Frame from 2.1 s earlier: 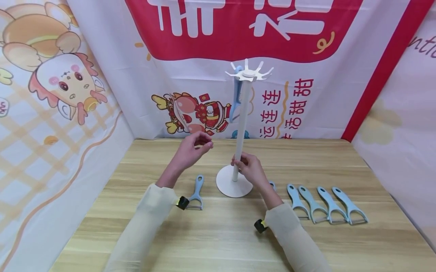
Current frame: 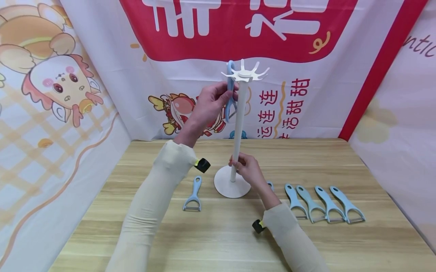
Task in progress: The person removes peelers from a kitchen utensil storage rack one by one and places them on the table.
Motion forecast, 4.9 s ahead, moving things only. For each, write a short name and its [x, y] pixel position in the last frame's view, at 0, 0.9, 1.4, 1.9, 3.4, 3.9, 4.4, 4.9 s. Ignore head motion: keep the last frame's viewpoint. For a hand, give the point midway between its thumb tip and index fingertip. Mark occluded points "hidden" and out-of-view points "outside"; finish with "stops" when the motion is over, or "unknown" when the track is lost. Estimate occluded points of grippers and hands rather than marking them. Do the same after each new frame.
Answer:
light blue peeler: [231, 91] [215, 97] [212, 117] [208, 131] [191, 172] [184, 179] [179, 185] [177, 189]
left hand: [233, 91] [217, 96] [212, 117] [208, 132] [191, 172] [184, 177] [178, 183] [176, 187]

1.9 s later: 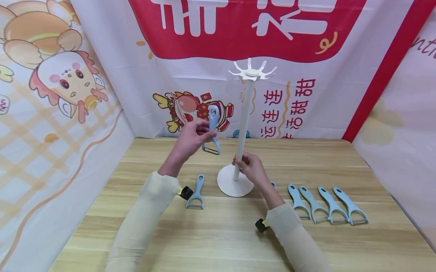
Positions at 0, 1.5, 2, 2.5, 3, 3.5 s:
light blue peeler: [213, 130] [195, 170] [188, 177] [182, 183] [180, 187] [179, 189]
left hand: [213, 131] [194, 170] [188, 176] [181, 181] [179, 186] [178, 188]

